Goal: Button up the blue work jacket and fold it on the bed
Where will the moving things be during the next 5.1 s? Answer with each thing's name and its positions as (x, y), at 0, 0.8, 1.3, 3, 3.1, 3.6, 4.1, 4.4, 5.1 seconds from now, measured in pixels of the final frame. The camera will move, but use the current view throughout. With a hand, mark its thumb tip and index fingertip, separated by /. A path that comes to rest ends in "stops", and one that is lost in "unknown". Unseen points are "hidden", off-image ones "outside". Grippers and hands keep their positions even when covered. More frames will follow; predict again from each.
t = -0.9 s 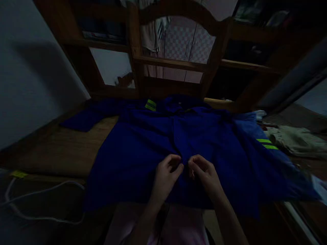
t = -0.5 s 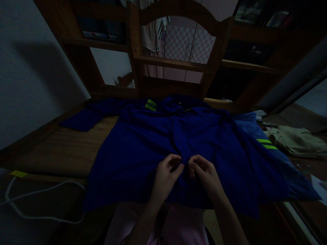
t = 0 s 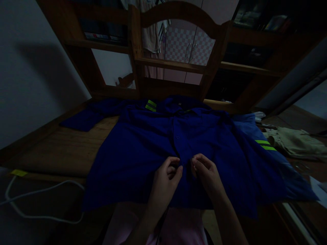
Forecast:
left hand: (183, 166)/(181, 162) (187, 212)/(189, 196) (187, 216)/(188, 195) (180, 203)/(184, 205) (182, 202)/(184, 201) (186, 200)/(178, 187) (182, 201)/(182, 198) (178, 200)/(178, 212) (183, 200)/(182, 211)
right hand: (194, 160)/(194, 164) (202, 213)/(195, 211) (200, 225)/(186, 212) (205, 198)/(203, 190) (205, 198)/(202, 191) (204, 202)/(198, 193) (196, 203)/(192, 203) (191, 201)/(190, 204) (191, 207)/(187, 208)

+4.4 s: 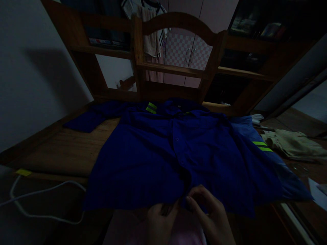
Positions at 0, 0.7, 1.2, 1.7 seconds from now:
left hand: (177, 198)/(177, 210) (182, 197)/(181, 209) (180, 197)/(177, 212) (180, 202)/(181, 202)

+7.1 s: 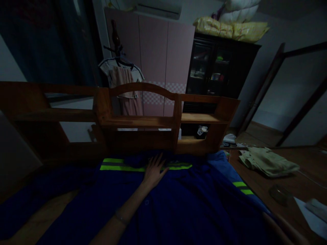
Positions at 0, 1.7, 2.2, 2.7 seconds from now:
dark blue work jacket: (153, 203) (145, 221) (130, 233) (132, 224)
left hand: (167, 168)/(166, 159) (230, 232)/(222, 199) (163, 178)/(169, 183) unknown

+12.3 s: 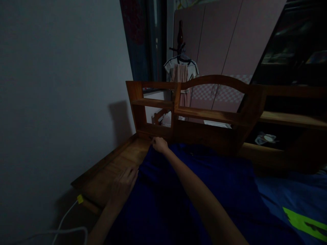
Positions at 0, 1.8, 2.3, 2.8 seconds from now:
dark blue work jacket: (192, 197) (189, 198) (188, 191) (193, 191)
right hand: (153, 143)/(154, 143) (234, 174)/(237, 162) (256, 159)/(251, 159) (257, 162)/(261, 158)

